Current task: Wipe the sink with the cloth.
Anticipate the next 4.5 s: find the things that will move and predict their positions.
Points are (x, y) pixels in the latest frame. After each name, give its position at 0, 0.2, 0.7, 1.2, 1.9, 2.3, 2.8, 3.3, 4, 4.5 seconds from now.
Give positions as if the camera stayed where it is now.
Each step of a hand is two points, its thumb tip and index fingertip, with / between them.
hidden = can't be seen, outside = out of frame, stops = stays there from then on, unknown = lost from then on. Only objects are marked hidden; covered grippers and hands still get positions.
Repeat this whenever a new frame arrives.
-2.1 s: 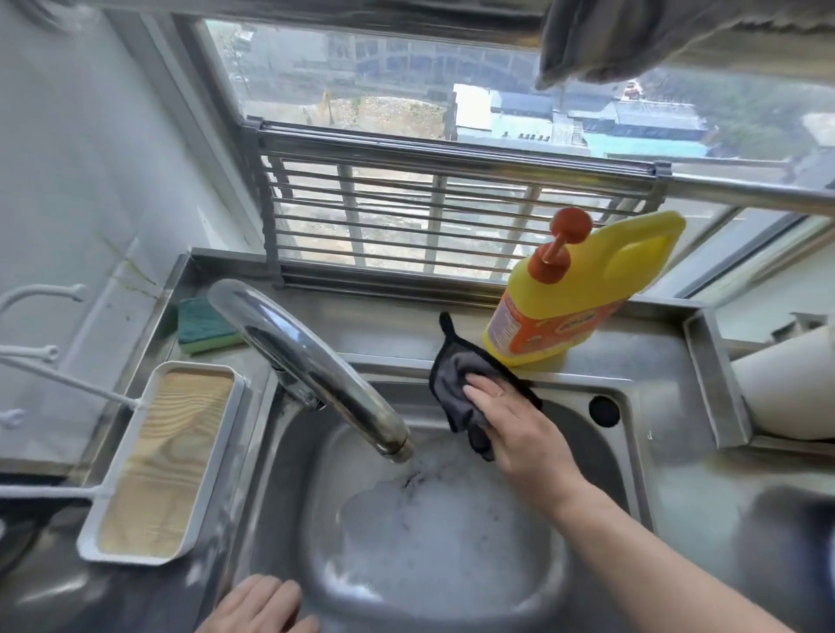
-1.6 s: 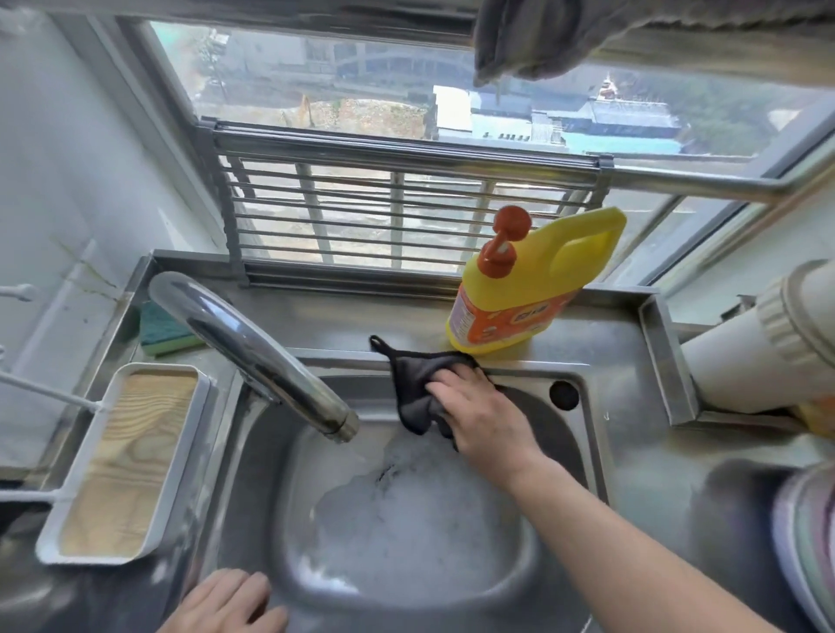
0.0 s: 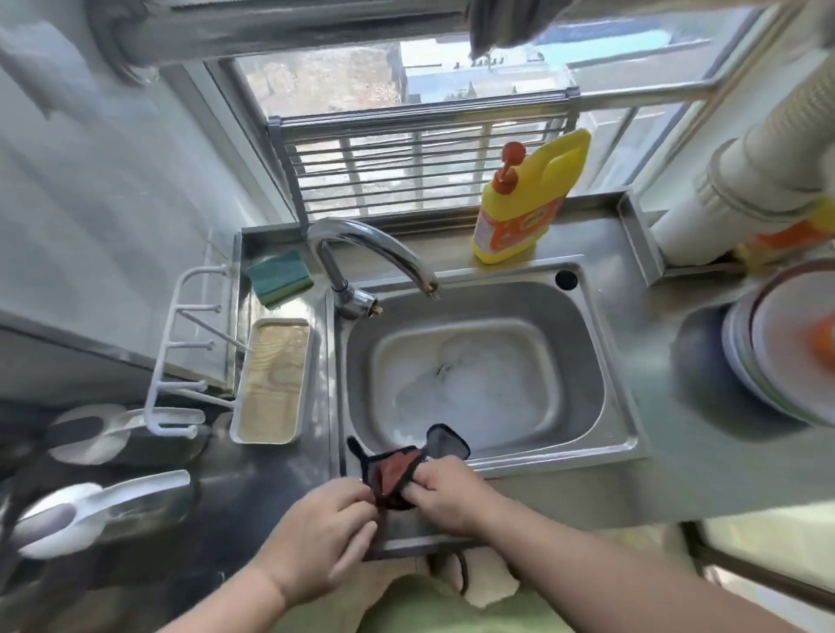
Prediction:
dark grey and red cloth: (404, 467) (531, 456) (591, 457) (548, 477) (570, 435) (570, 435) (570, 435) (570, 435) hidden hidden
yellow dish soap pump bottle: (524, 202) (524, 202) (524, 202) (524, 202) (530, 205) (659, 238) outside outside outside outside
stack of plates and bowls: (789, 342) (789, 342) (789, 342) (789, 342) (789, 342) (789, 342) (789, 342) (789, 342) (779, 367) (776, 382)
left hand: (376, 526)/(375, 529) (414, 476)/(417, 476) (556, 431)/(563, 421) (532, 520)/(541, 464) (547, 212)/(510, 187) (655, 237)/(665, 177) outside (822, 268)/(826, 272) outside (765, 334)/(761, 305)
right hand: (404, 486)/(412, 495) (527, 487)/(519, 470) (603, 508)/(582, 478) (623, 484)/(596, 463) (565, 174)/(570, 137) (727, 227)/(750, 215) outside outside outside outside

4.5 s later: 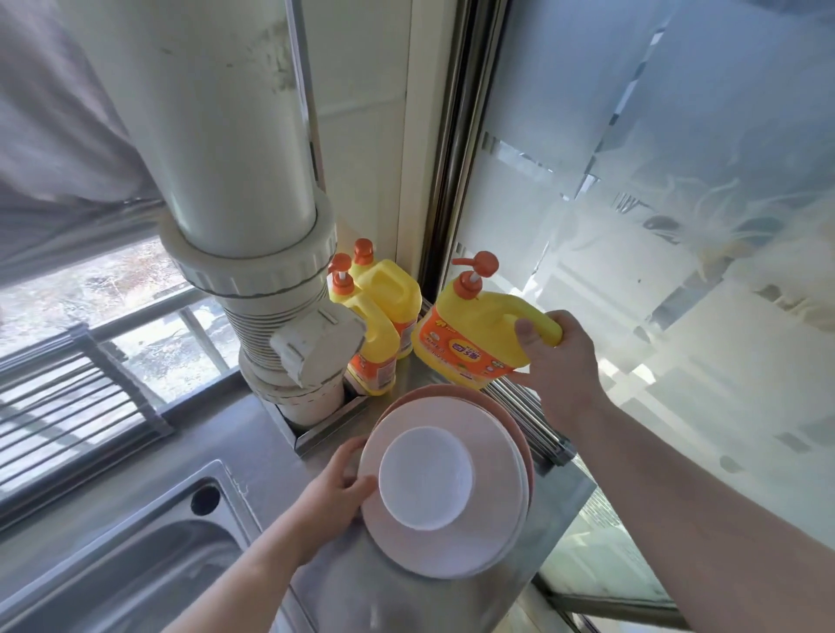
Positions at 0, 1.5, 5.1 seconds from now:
yellow dish soap pump bottle: (476, 334) (441, 358) hidden
stack of plates and bowls: (446, 480) (464, 476) (464, 476)
left hand: (379, 478)/(372, 444) outside outside
right hand: (516, 316)/(529, 332) outside outside

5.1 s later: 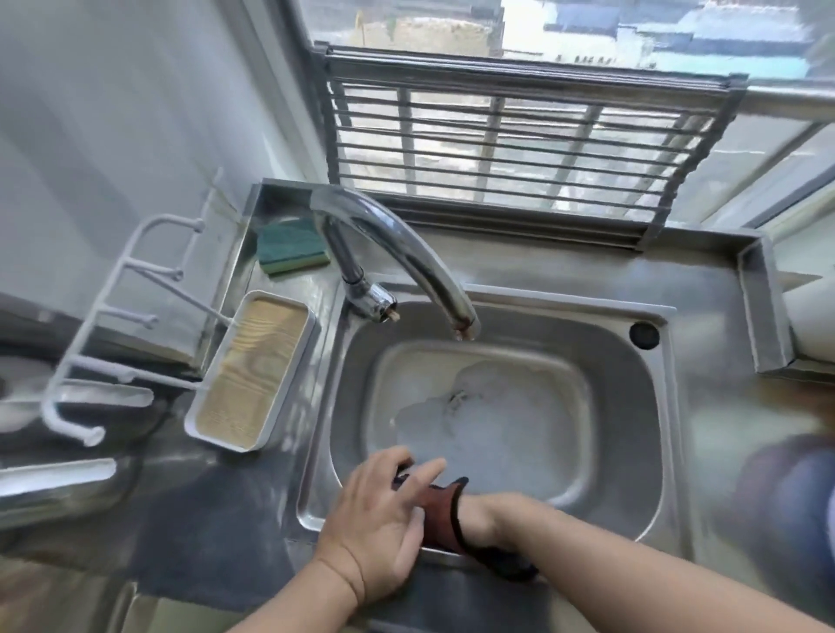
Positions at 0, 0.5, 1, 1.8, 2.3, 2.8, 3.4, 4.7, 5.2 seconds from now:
dark grey and red cloth: (450, 519) (523, 425) (583, 347) (579, 395) (575, 433) (612, 402) (410, 529) (613, 392) (516, 424)
left hand: (414, 519)/(436, 463) (344, 490)/(358, 470) (341, 499)/(371, 463) (345, 505)/(362, 472) (374, 491)/(381, 472) (366, 478)/(375, 451) (377, 467)/(376, 435) (385, 467)/(375, 439) (385, 468)/(375, 438)

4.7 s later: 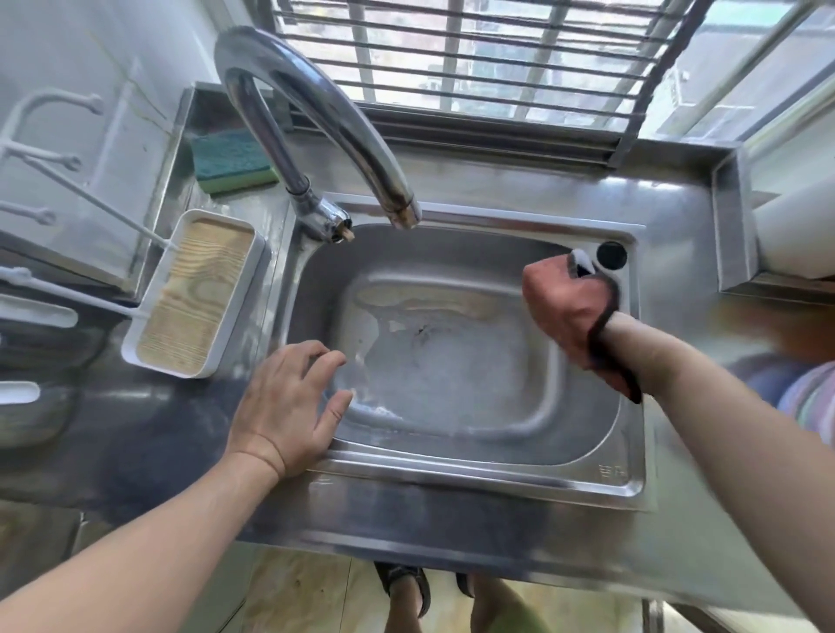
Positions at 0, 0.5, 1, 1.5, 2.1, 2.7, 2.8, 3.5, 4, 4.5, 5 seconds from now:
dark grey and red cloth: (577, 313) (483, 356) (486, 360) (488, 365) (489, 367) (425, 340) (425, 340) (410, 336) (403, 369) (403, 364) (426, 332)
right hand: (550, 342)/(549, 335) (488, 379)/(491, 354) (489, 342)/(504, 330) (498, 321)/(504, 318) (468, 313)/(456, 312) (424, 386)/(414, 396) (437, 397)/(424, 396) (405, 330)/(394, 342) (407, 386)/(398, 362) (406, 410)/(377, 359) (417, 365)/(407, 306)

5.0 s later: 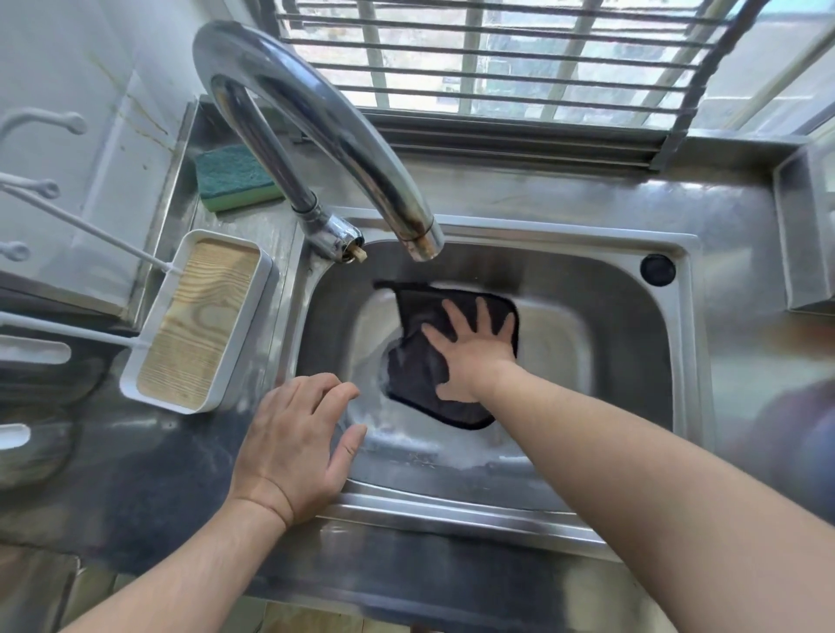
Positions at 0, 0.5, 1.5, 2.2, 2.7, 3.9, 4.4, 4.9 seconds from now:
dark grey and red cloth: (446, 352) (474, 389) (401, 367) (430, 433) (500, 364) (496, 369) (494, 374) (468, 368)
left hand: (354, 427)/(348, 399) (355, 427)/(348, 399) (355, 429)/(350, 400) (356, 427)/(348, 399) (362, 432)/(356, 406) (468, 325)/(491, 320) (500, 379)/(498, 401) (399, 289)/(399, 290)
right hand: (437, 389)/(426, 324) (460, 424)/(488, 377) (358, 400)/(368, 325) (418, 414)/(421, 428) (504, 324)/(506, 333) (528, 309)/(467, 334) (498, 335)/(498, 346) (536, 347)/(482, 337)

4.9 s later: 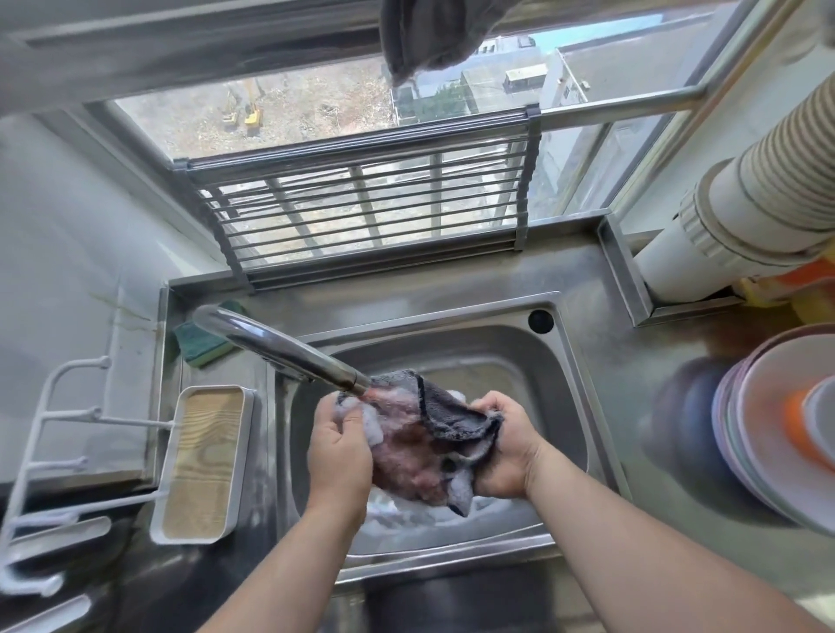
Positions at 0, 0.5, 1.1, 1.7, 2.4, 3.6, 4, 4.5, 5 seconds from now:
dark grey and red cloth: (420, 440) (430, 461) (457, 467) (453, 399) (386, 443) (390, 520) (333, 438) (502, 397) (390, 523)
left hand: (355, 399)/(357, 395) (421, 432)/(435, 441) (387, 450)/(397, 447) (358, 506)/(371, 471) (351, 523)/(355, 487) (349, 519)/(358, 489) (348, 536)/(355, 500) (345, 524)/(354, 496) (352, 489)/(367, 443)
right hand: (463, 411)/(426, 411) (420, 408)/(409, 431) (501, 412)/(491, 416) (461, 406)/(478, 379) (358, 500)/(360, 500) (389, 529)/(379, 538) (339, 457)/(335, 435) (493, 413)/(497, 379) (378, 534)/(387, 545)

